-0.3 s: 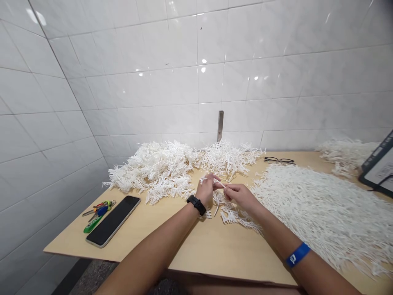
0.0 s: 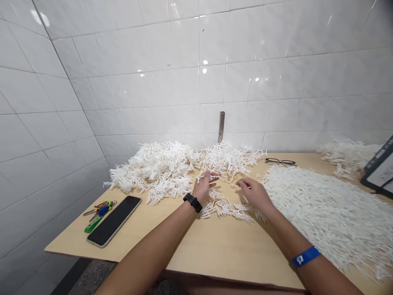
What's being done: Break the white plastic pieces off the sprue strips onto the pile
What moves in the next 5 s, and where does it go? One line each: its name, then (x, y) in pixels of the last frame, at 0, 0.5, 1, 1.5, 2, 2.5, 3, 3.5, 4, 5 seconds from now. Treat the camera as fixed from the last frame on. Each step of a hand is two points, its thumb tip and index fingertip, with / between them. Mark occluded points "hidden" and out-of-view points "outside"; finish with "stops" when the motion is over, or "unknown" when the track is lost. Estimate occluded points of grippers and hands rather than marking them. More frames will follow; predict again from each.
left hand: (210, 169)/(218, 176) (221, 176)/(229, 180) (208, 169)/(217, 175) (217, 172)/(227, 174) (223, 177)/(230, 173) (219, 173)/(231, 177) (219, 174)/(231, 178) (227, 180)/(234, 181) (223, 177)/(228, 185) (218, 173)/(223, 176)
right hand: (240, 183)/(236, 186) (228, 186)/(226, 187) (226, 189)/(230, 200) (236, 187)/(232, 187) (221, 186)/(221, 188) (220, 189)/(217, 191) (221, 193)/(228, 202) (223, 189)/(226, 197) (225, 193)/(222, 203) (237, 180)/(234, 187)

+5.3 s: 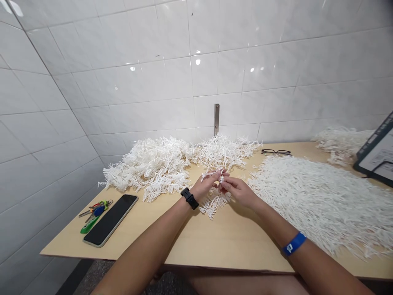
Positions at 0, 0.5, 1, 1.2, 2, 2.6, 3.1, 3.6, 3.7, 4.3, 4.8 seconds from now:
white plastic sprue strip: (215, 196) (215, 198) (215, 201) (218, 204) (210, 192) (212, 192) (213, 192) (212, 196) (212, 196) (211, 198) (216, 190)
left hand: (221, 172)/(227, 171) (217, 169)/(228, 176) (218, 169)/(232, 179) (215, 167)/(231, 176) (202, 161)/(214, 165) (200, 162)/(212, 163) (203, 162)/(214, 165) (226, 177)/(226, 185) (226, 179)/(225, 188) (226, 187)/(223, 195) (221, 180)/(223, 184)
right hand: (221, 183)/(221, 192) (218, 185)/(224, 195) (216, 184)/(225, 195) (216, 183)/(224, 195) (245, 164)/(243, 168) (286, 164)/(279, 171) (265, 162)/(263, 163) (225, 177)/(219, 173) (223, 179)/(217, 175) (223, 181)/(222, 184) (236, 169)/(236, 171)

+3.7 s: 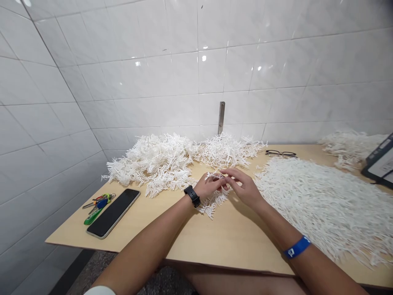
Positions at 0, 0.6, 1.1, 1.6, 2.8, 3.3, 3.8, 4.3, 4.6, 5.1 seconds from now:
white plastic sprue strip: (214, 195) (213, 197) (219, 188) (221, 195) (213, 186) (214, 188) (213, 178) (218, 176) (218, 182) (219, 190)
left hand: (230, 179)/(228, 187) (229, 187)/(225, 194) (224, 179)/(226, 183) (226, 177)/(224, 188) (192, 154)/(196, 161) (191, 156)/(194, 159) (191, 157)/(194, 156) (204, 160)/(202, 157) (210, 163)/(208, 160) (219, 169)/(217, 168)
right hand: (227, 178)/(221, 173) (226, 180)/(225, 183) (240, 168)/(240, 170) (259, 164)/(263, 167) (241, 177)/(242, 174) (231, 175)/(228, 177) (231, 177)/(230, 177) (245, 168)/(243, 167) (240, 168)/(239, 167) (219, 185)/(217, 180)

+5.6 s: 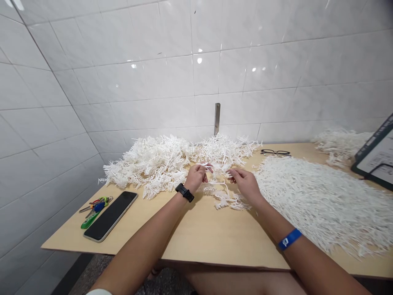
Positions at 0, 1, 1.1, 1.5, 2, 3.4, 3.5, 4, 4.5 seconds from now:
white plastic sprue strip: (221, 191) (214, 203) (215, 203) (213, 186) (214, 184) (220, 203) (218, 204) (221, 204) (219, 194)
left hand: (207, 163)/(211, 169) (219, 184)/(217, 181) (220, 186)/(217, 184) (207, 168)/(207, 173) (206, 167)/(203, 173) (224, 176)/(226, 182) (227, 181)/(229, 189) (224, 178)/(228, 180) (216, 170)/(222, 173)
right hand: (230, 169)/(227, 174) (228, 172)/(223, 174) (226, 173)/(222, 175) (227, 173)/(225, 181) (221, 214)/(234, 220) (218, 180)/(222, 186) (217, 182)/(221, 190) (219, 180)/(218, 182) (218, 178)/(217, 187)

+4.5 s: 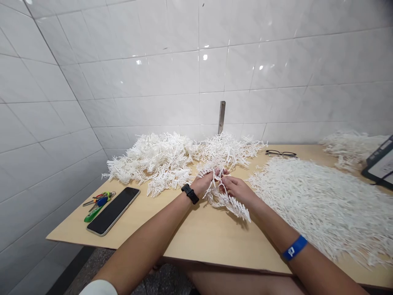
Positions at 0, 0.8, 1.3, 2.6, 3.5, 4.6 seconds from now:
white plastic sprue strip: (222, 193) (220, 200) (198, 185) (202, 184) (218, 202) (205, 198)
left hand: (219, 170)/(225, 173) (220, 171)/(230, 173) (207, 156)/(217, 166) (204, 157)/(214, 163) (221, 170)/(231, 173) (215, 163)/(225, 169)
right hand: (221, 177)/(220, 186) (218, 181)/(225, 194) (229, 172)/(228, 182) (217, 184)/(219, 192) (219, 183)/(225, 193) (265, 164)/(260, 176)

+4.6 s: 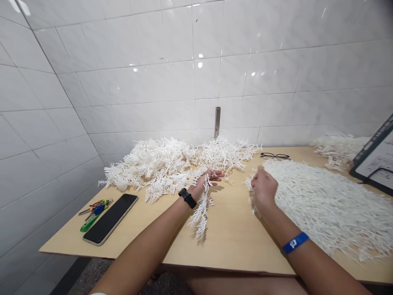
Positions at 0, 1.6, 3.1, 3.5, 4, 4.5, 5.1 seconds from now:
white plastic sprue strip: (203, 202) hidden (215, 218) (216, 219) stops
right hand: (259, 167)/(256, 179) (254, 164)/(249, 172) (225, 179)/(224, 192) (258, 172)/(253, 166) (226, 176)/(221, 188) (250, 175)/(243, 169) (225, 176)/(222, 186)

